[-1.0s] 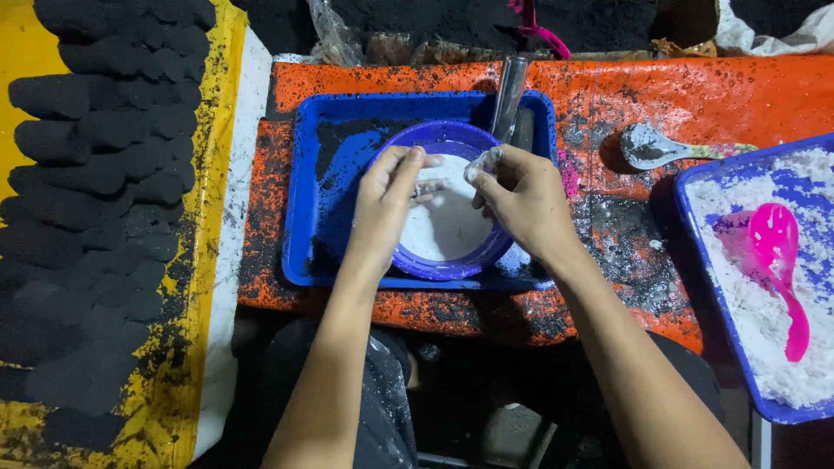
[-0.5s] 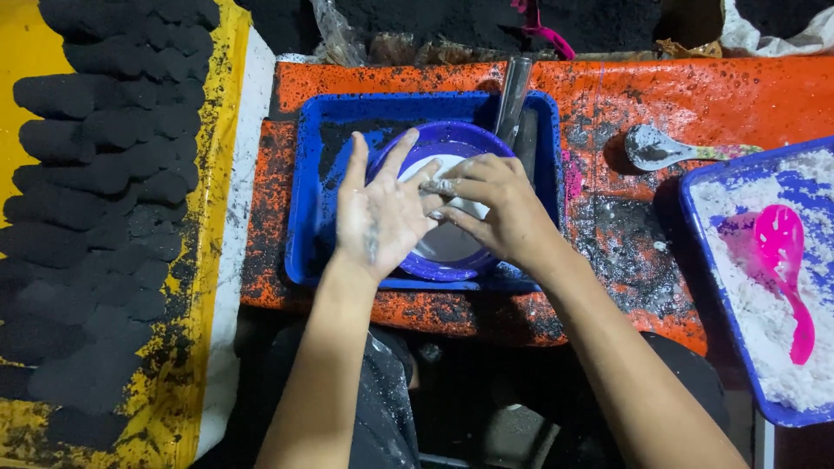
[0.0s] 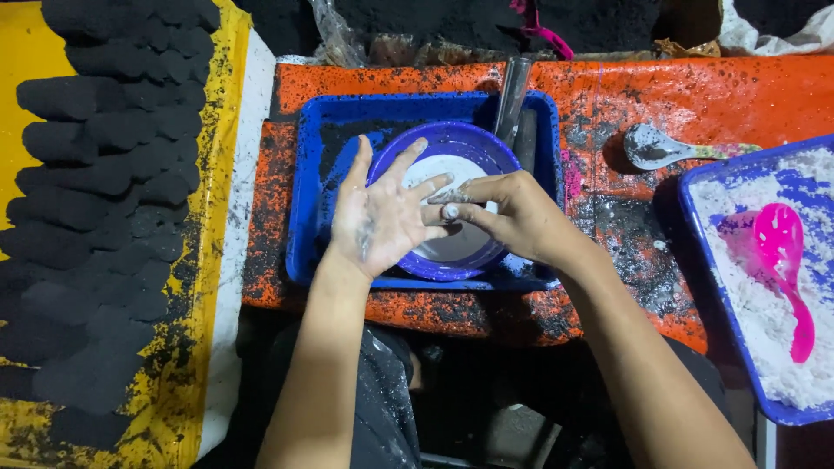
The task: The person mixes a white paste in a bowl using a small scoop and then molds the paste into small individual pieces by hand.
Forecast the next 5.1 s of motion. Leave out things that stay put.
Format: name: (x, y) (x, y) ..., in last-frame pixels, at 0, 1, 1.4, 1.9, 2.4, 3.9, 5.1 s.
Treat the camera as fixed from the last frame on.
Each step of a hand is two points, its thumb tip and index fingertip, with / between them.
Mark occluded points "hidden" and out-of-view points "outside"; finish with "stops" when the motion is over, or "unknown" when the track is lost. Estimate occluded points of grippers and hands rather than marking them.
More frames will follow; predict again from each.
left hand: (361, 136)/(425, 139) (441, 167)/(442, 165) (466, 172)/(457, 182) (454, 169)/(462, 197) (442, 177)/(451, 187) (433, 147)/(472, 160) (464, 175)/(469, 165)
right hand: (447, 210)/(445, 221) (464, 207)/(440, 165) (468, 215)/(437, 160) (469, 196)/(431, 156) (467, 200)/(428, 177) (469, 179)/(468, 138) (467, 196)/(463, 188)

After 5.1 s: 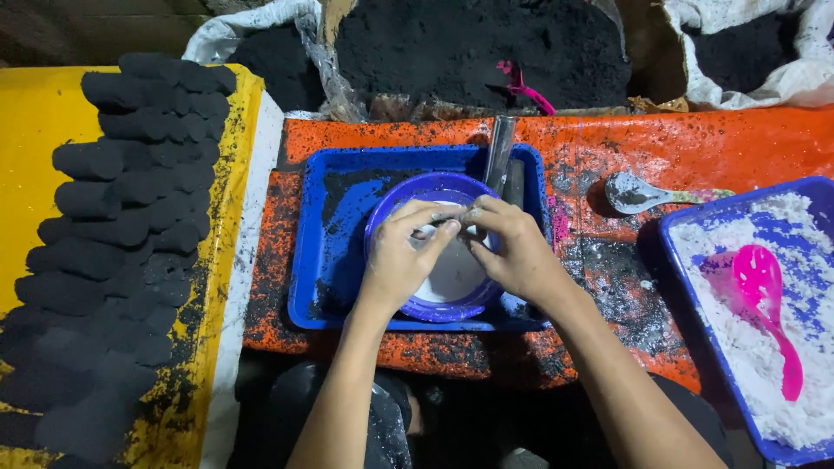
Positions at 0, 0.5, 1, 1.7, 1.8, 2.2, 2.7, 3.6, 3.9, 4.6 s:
left hand: (457, 224)/(462, 215) (450, 230)/(454, 222) (450, 231)/(448, 225) (455, 243)/(461, 223) (455, 244)/(461, 228) (452, 237)/(461, 229) (443, 225)/(442, 223) (440, 233)/(448, 214) (440, 226)/(442, 213) (426, 197)/(442, 185)
right hand: (461, 242)/(456, 235) (462, 243)/(453, 238) (457, 244)/(447, 240) (462, 237)/(466, 217) (460, 238)/(464, 218) (458, 238)/(457, 220) (464, 235)/(458, 214) (462, 234)/(451, 219) (460, 232)/(450, 215) (464, 226)/(460, 220)

